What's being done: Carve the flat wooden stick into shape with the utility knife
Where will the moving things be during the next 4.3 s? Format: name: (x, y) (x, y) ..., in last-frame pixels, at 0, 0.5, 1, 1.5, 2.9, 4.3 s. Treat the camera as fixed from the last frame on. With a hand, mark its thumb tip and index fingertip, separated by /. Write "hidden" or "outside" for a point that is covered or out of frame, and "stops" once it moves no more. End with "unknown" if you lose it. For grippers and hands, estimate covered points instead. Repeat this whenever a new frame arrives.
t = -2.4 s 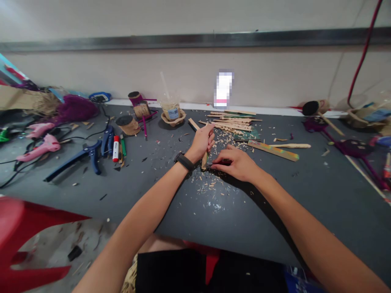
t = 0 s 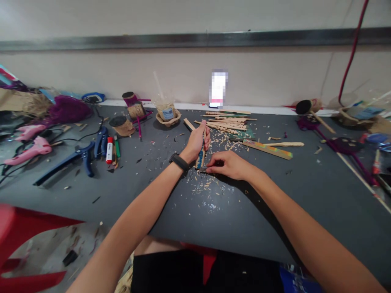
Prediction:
small utility knife blade: (205, 171) (210, 153) (207, 162) (205, 169) stops
right hand: (208, 168)/(211, 168) (212, 156)/(214, 156) (209, 163)/(212, 164) (206, 169)/(208, 169) (208, 172)/(207, 173) (208, 168)/(206, 169)

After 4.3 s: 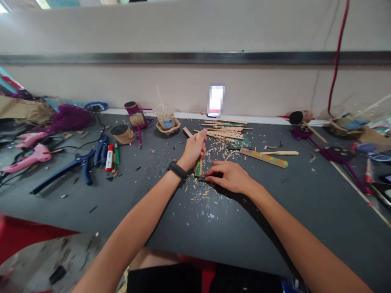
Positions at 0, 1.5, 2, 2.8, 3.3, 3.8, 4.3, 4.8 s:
small utility knife blade: (203, 179) (205, 171) (206, 170) (204, 177) (206, 168) (204, 177) (208, 167) (209, 167)
left hand: (206, 128)/(206, 140) (206, 131)/(205, 141) (207, 131)/(205, 141) (212, 131)/(210, 143) (209, 131)/(208, 142) (210, 130)/(208, 142) (211, 130)/(208, 137) (215, 131)/(211, 137)
right hand: (207, 177)/(205, 178) (209, 172)/(209, 171) (210, 171)/(208, 171) (207, 178)/(208, 180) (209, 169)/(209, 171) (207, 177)/(209, 180) (211, 169)/(211, 170) (212, 169)/(213, 173)

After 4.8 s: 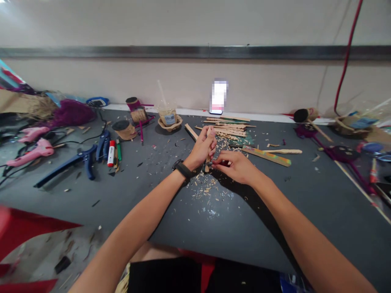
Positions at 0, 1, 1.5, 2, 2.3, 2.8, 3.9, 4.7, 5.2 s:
flat wooden stick with green and blue paint: (208, 154) (201, 152) (201, 153) (200, 153) (202, 155) (204, 157) (202, 156) stops
small utility knife blade: (211, 164) (211, 164) (207, 166) (202, 171) (203, 175) (205, 179) (205, 172) (203, 176) (206, 167)
left hand: (218, 128)/(214, 134) (206, 125)/(205, 137) (204, 126)/(206, 137) (202, 122)/(203, 138) (208, 125)/(208, 138) (214, 127)/(211, 138) (208, 125)/(204, 137) (204, 129)/(203, 137) (206, 128)/(203, 137)
right hand: (214, 166)/(215, 170) (214, 167)/(214, 168) (210, 166)/(208, 167) (204, 172)/(206, 174) (206, 174)/(207, 176) (207, 177)/(209, 180) (207, 172)/(211, 174) (206, 176)/(210, 178) (207, 170)/(211, 172)

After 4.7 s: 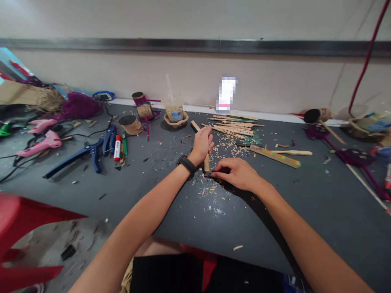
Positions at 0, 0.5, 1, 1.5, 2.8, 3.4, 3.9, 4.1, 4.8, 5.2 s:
small utility knife blade: (209, 174) (212, 165) (209, 174) (209, 170) (211, 165) (213, 166) (211, 170) (214, 160) (217, 162) (216, 163)
left hand: (211, 126)/(209, 134) (213, 125)/(210, 134) (210, 122)/(210, 133) (211, 122)/(210, 134) (211, 124)/(211, 134) (206, 126)/(209, 133) (204, 122)/(207, 133) (203, 122)/(207, 133) (214, 123)/(215, 131) (216, 125)/(217, 133)
right hand: (212, 174)/(215, 176) (213, 168)/(217, 170) (212, 173)/(215, 174) (211, 170)/(216, 172) (212, 166)/(217, 168) (215, 166)/(217, 167) (213, 169)/(217, 171) (217, 161)/(219, 162) (220, 163)/(220, 163) (217, 164)/(219, 167)

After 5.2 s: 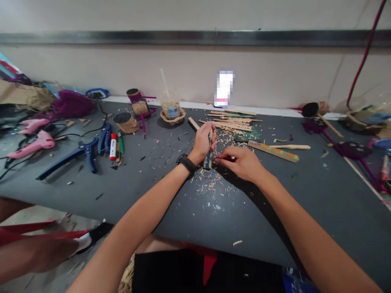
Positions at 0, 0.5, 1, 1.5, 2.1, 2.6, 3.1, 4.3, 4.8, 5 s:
small utility knife blade: (214, 160) (211, 170) (214, 159) (214, 158) (208, 170) (213, 158) (207, 171) (208, 164) (212, 166) (216, 162)
right hand: (215, 161)/(217, 163) (213, 170)/(216, 171) (217, 159)/(218, 159) (217, 159)/(218, 160) (211, 169)/(214, 171) (216, 158)/(218, 159) (210, 171)/(213, 174) (211, 165)/(215, 168) (214, 167)/(216, 168) (218, 161)/(220, 162)

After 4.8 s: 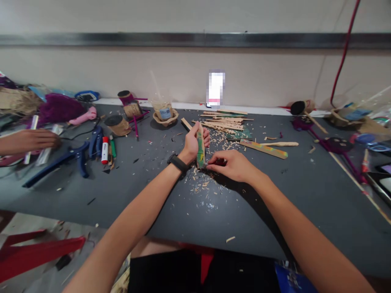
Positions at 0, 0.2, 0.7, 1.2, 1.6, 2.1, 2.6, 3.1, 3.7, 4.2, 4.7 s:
small utility knife blade: (205, 166) (209, 162) (200, 173) (203, 163) (199, 172) (202, 165) (203, 163) (206, 166) (205, 160) (205, 164) (206, 161)
left hand: (198, 117)/(202, 135) (203, 118)/(204, 136) (198, 118)/(202, 136) (193, 117)/(198, 135) (191, 118)/(195, 134) (196, 118)/(199, 134) (200, 119)/(203, 135) (198, 116)/(202, 133) (204, 119)/(205, 133) stops
right hand: (207, 167)/(209, 168) (211, 161)/(213, 162) (202, 171)/(206, 173) (205, 162)/(207, 162) (201, 172)/(204, 173) (205, 164)/(205, 164) (205, 165)/(209, 166) (207, 166)/(208, 166) (206, 163)/(210, 165) (207, 163)/(209, 164) (209, 160)/(208, 160)

